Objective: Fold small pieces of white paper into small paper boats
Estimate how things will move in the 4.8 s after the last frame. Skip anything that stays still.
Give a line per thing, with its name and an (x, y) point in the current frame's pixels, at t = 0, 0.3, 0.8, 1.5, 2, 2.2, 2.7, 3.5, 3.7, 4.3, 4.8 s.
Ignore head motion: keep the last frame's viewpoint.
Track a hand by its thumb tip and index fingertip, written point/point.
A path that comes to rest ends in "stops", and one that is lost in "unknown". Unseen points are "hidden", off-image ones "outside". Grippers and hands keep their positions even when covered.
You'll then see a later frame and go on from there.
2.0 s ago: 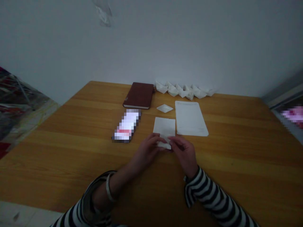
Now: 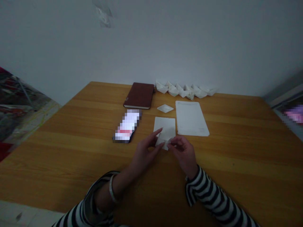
white paper being folded into a boat: (165, 143) (162, 147) (162, 144) (162, 146) (164, 144) (163, 149) (165, 144) (165, 145) (168, 145) (166, 144) (166, 142)
left hand: (163, 144)/(162, 130) (164, 144)/(165, 144) (164, 145)/(163, 143) (163, 143)/(165, 143) (165, 145)/(169, 144) (163, 143)/(166, 146) (163, 142)/(167, 144) (164, 145)/(163, 141) (165, 149)/(166, 139) (163, 142)/(162, 142) (162, 140)/(164, 146)
right hand: (168, 145)/(171, 143) (167, 147)/(168, 144) (168, 147)/(165, 137) (166, 150)/(162, 139) (168, 145)/(166, 143) (166, 146)/(163, 146) (170, 141)/(168, 135) (169, 143)/(169, 142) (172, 142)/(170, 141) (173, 140)/(165, 137) (173, 145)/(168, 139)

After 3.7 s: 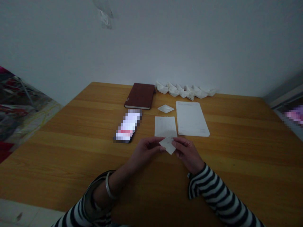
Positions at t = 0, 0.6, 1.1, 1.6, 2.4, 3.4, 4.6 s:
left hand: (166, 150)/(166, 139) (163, 142)/(163, 142) (163, 140)/(165, 146) (163, 147)/(164, 143) (163, 141)/(164, 137) (160, 142)/(155, 144) (162, 140)/(164, 143)
right hand: (172, 142)/(171, 141) (173, 140)/(166, 138) (173, 145)/(168, 139) (171, 149)/(172, 147) (172, 143)/(175, 147) (171, 146)/(173, 146) (173, 146)/(173, 145)

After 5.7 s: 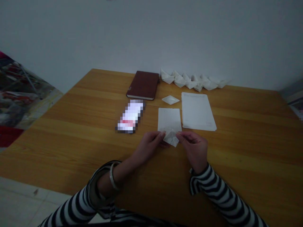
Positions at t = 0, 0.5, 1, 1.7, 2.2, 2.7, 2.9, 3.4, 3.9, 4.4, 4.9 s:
white paper being folded into a boat: (171, 137) (171, 139) (169, 144) (166, 146) (169, 142) (170, 134) (170, 133) (171, 134) (170, 135) (172, 139) (170, 139)
left hand: (168, 134)/(170, 141) (170, 138)/(170, 142) (169, 135)/(167, 145) (167, 135)/(164, 145) (167, 135)/(167, 131) (169, 138)/(168, 129) (166, 137)/(167, 129) (166, 136)/(166, 130) (164, 137)/(167, 135) (168, 139)/(171, 138) (168, 138)/(167, 142)
right hand: (177, 135)/(178, 134) (175, 137)/(177, 136) (173, 139)/(175, 139) (170, 140)/(168, 149) (171, 139)/(166, 143) (174, 139)/(173, 131) (174, 140)/(173, 132) (175, 138)/(175, 133) (176, 138)/(175, 136) (176, 138)/(175, 139) (172, 140)/(171, 141)

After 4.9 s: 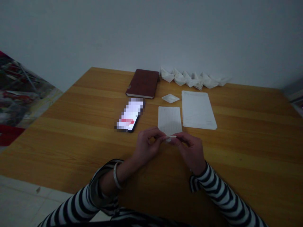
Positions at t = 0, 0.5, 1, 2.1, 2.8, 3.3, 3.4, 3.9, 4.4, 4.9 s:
white paper being folded into a boat: (169, 138) (172, 141) (170, 140) (174, 132) (172, 135) (166, 136) (166, 137) (170, 140) (172, 144) (172, 146)
left hand: (167, 137)/(166, 141) (169, 138)/(170, 142) (172, 137)/(166, 148) (170, 138)/(174, 140) (168, 138)/(176, 134) (170, 138)/(162, 132) (169, 140)/(162, 134) (169, 141)/(170, 140) (163, 147)/(172, 145) (169, 143)/(173, 140)
right hand: (172, 138)/(171, 139) (177, 134)/(177, 141) (173, 135)/(175, 142) (173, 136)/(169, 128) (176, 137)/(171, 131) (166, 140)/(169, 132) (165, 142)/(166, 136) (168, 141)/(166, 140) (177, 148)/(174, 145) (179, 151)/(173, 147)

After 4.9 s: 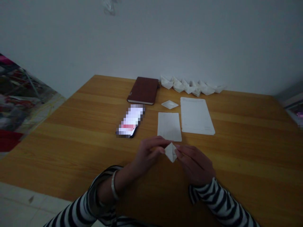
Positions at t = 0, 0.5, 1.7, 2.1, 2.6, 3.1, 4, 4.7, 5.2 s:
white paper being folded into a boat: (171, 152) (167, 152) (169, 142) (170, 145) (169, 143) (168, 142) (171, 142) (170, 142) (170, 140)
left hand: (168, 149)/(173, 145) (168, 144)/(167, 146) (163, 146)/(168, 145) (164, 144)/(166, 146) (169, 143)/(170, 144) (164, 137)/(168, 138) (165, 146)/(169, 145) (167, 142)/(166, 138) (163, 135)/(166, 134)
right hand: (179, 157)/(172, 152) (174, 154)/(166, 152) (171, 146)/(169, 142) (172, 145)/(171, 144) (171, 144)/(168, 143) (174, 141)/(172, 140) (183, 141)/(181, 142) (173, 142)/(172, 143) (176, 140)/(174, 135)

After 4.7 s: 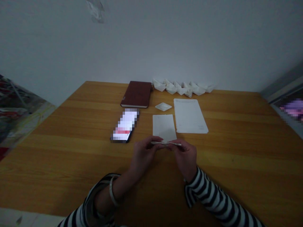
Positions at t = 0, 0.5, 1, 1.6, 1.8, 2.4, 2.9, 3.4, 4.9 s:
white paper being folded into a boat: (166, 144) (165, 141) (163, 143) (166, 154) (165, 165) (164, 156) (164, 149) (165, 149) (168, 147)
small diamond-shaped white paper boat: (163, 107) (163, 107) (163, 107) (163, 107) (163, 107) (163, 107) (163, 107) (163, 107) (159, 132)
left hand: (162, 144)/(161, 140) (158, 137)/(161, 136) (158, 141)/(160, 138) (159, 143)/(162, 143) (161, 143)/(163, 139) (156, 153)/(157, 155) (157, 145)/(158, 147) (161, 146)/(163, 148) (162, 134)/(161, 127)
right hand: (168, 144)/(168, 145) (172, 142)/(169, 136) (168, 143)/(163, 143) (166, 146)/(167, 143) (166, 146)/(166, 143) (164, 150)/(164, 150) (165, 149)/(165, 145) (165, 148)/(165, 148) (168, 144)/(166, 145)

